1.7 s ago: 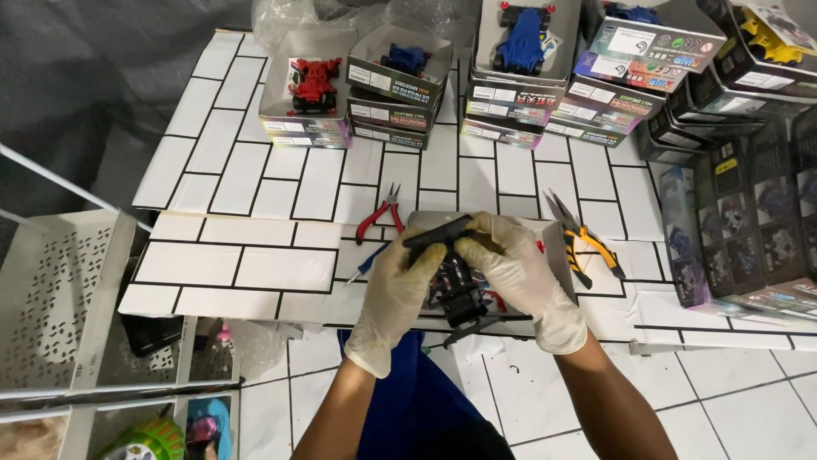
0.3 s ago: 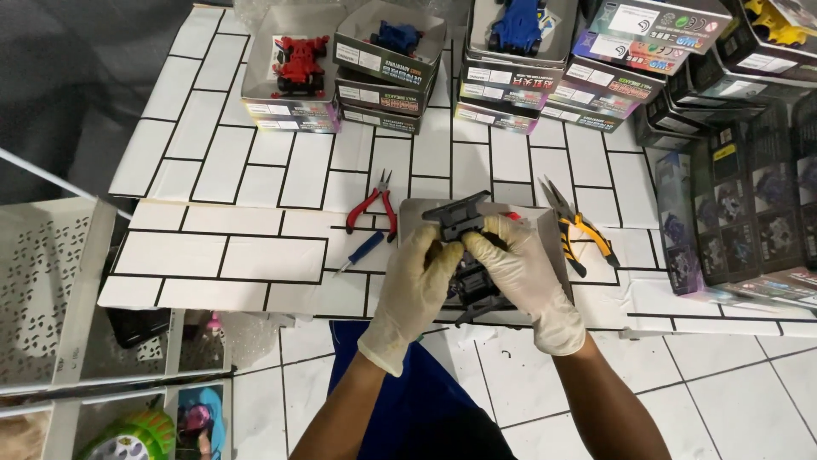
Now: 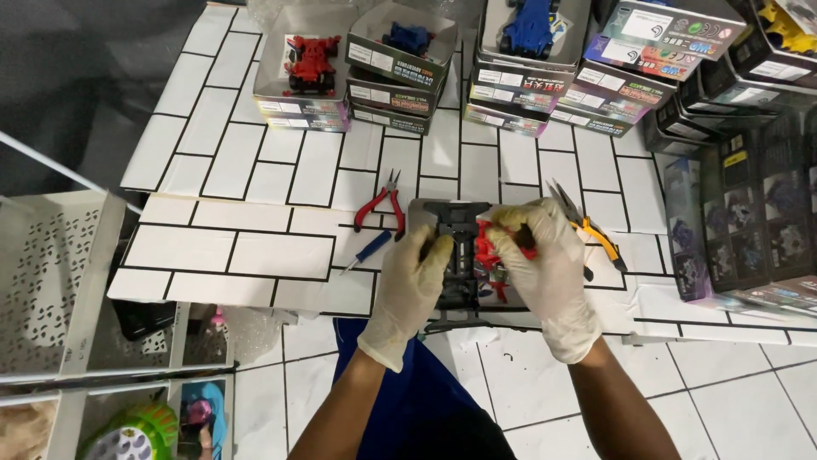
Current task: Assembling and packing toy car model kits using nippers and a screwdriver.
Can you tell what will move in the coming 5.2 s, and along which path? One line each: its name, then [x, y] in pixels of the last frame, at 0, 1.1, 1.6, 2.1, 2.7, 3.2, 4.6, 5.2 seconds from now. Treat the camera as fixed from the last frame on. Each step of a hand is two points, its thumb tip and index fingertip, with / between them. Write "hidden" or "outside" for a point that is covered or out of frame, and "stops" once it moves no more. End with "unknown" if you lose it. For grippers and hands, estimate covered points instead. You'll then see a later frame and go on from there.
black toy car chassis: [457, 259] [458, 266] [455, 252] [464, 254] [471, 255] [471, 256] [490, 242] [482, 278]
thin metal axle with black wheel: hidden hidden [503, 228] [476, 222] [482, 230] [489, 227] hidden [484, 221]
left hand: [458, 242]/[450, 251] [460, 241]/[448, 251] [459, 230]/[443, 224] [462, 238]/[448, 234] [466, 238]/[452, 230] [468, 245]/[453, 240] [398, 239]/[406, 229] [473, 268]/[454, 252]
right hand: [481, 230]/[494, 218] [477, 237]/[479, 235] [485, 239]/[494, 233] [467, 241]/[466, 237] [466, 246]/[469, 239] [483, 248]/[476, 251] [506, 236]/[508, 228] [471, 255]/[458, 242]

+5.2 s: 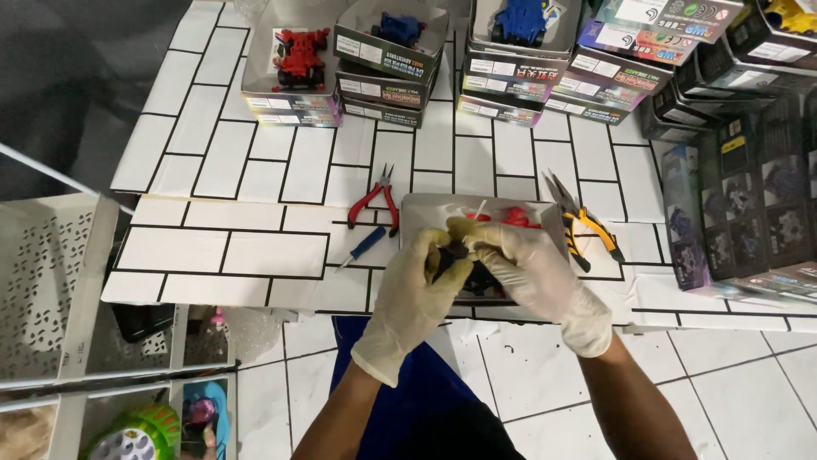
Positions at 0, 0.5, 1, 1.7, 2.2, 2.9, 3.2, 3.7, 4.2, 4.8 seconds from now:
thin metal axle with black wheel: [477, 215] hidden hidden [497, 239] [475, 253] [482, 251] [482, 230] [465, 260] [466, 255] [472, 255]
small black wheel: [446, 259] [451, 263] [403, 283] [449, 262] [441, 263] [458, 261] [440, 257] [445, 214] stops
left hand: [467, 262]/[448, 247] [481, 270]/[457, 261] [431, 290]/[413, 285] [482, 255]/[464, 249] [460, 257]/[454, 252] [470, 260]/[468, 249] [447, 263]/[452, 240] [443, 275]/[438, 213] [448, 270]/[447, 255] [456, 267]/[456, 255]
right hand: [465, 249]/[451, 237] [471, 256]/[463, 259] [513, 246]/[505, 232] [469, 267]/[471, 267] [464, 258]/[469, 255] [479, 256]/[482, 249] [491, 231]/[479, 224] [444, 267]/[447, 255] [457, 260]/[463, 259] [473, 254]/[474, 255]

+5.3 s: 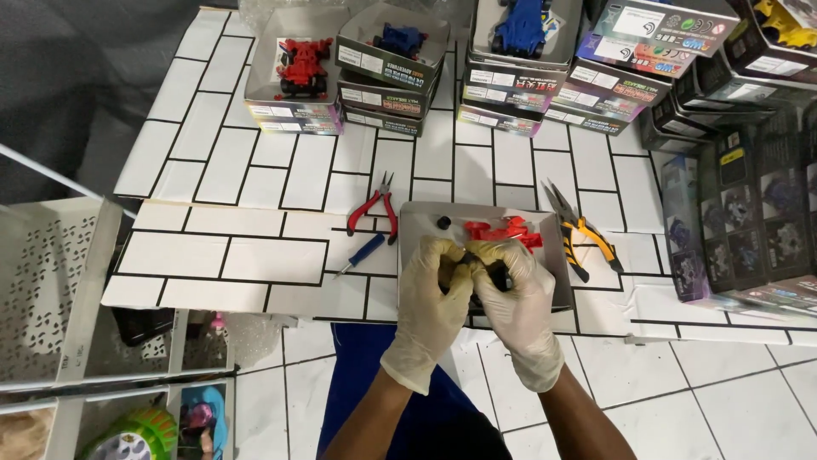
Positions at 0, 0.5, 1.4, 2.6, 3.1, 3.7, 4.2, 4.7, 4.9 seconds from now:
black toy car chassis: [468, 278] [468, 278] [468, 278] [243, 284] [265, 248] hidden hidden hidden hidden
white cardboard box tray with car parts: [485, 257] [485, 257] [483, 259] [238, 263] [290, 236] hidden hidden hidden hidden
box lid printed with a race car: hidden hidden hidden [476, 272] [485, 197] [234, 226] [254, 235] stops
thin metal axle with black wheel: [474, 259] [483, 248] [501, 241] [296, 242] hidden hidden hidden hidden hidden
small black wheel: [443, 222] [443, 222] [443, 222] [236, 233] hidden hidden hidden hidden hidden
left hand: [459, 270]/[458, 258] [475, 262]/[468, 245] [430, 270]/[402, 246] [126, 283]/[136, 260] [222, 192]/[196, 167] [165, 238]/[160, 239] [233, 260]/[190, 231] [287, 324]/[249, 281] [287, 324]/[231, 279]
right hand: [476, 260]/[480, 258] [489, 248]/[482, 238] [557, 262]/[562, 243] [547, 239]/[553, 236] [588, 172]/[612, 121] [246, 308]/[224, 307] [306, 311]/[282, 298] [334, 275]/[299, 235] [336, 270]/[307, 231]

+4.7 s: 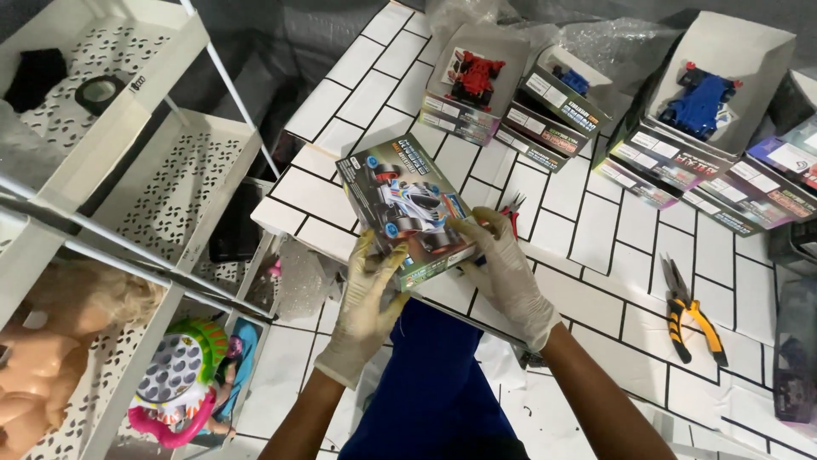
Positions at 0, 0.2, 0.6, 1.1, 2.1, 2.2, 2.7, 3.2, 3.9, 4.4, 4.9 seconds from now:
left hand: [412, 293]/[398, 243] [414, 293]/[389, 236] [413, 293]/[408, 257] [406, 297]/[398, 266] [411, 300]/[401, 272] [416, 302]/[403, 273] [420, 295]/[402, 251] [442, 262]/[470, 223] [465, 284]/[460, 238] [415, 249]/[389, 208] [397, 280]/[364, 240]
right hand: [458, 266]/[451, 220] [459, 262]/[457, 220] [467, 262]/[465, 230] [476, 261]/[486, 207] [466, 253]/[476, 226] [470, 254]/[476, 227] [472, 262]/[482, 226] [471, 254]/[473, 245] [485, 255]/[483, 238] [468, 247]/[469, 229] [477, 263]/[477, 233]

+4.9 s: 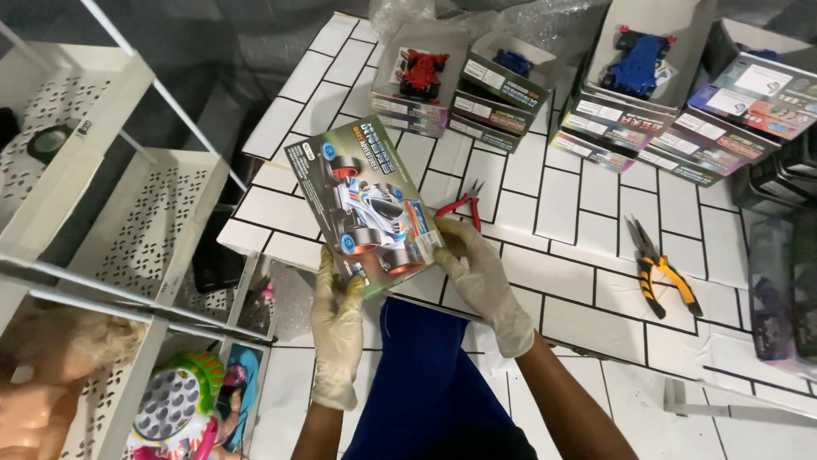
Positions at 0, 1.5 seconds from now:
left hand: [361, 280]/[326, 247] [491, 281]/[496, 269]

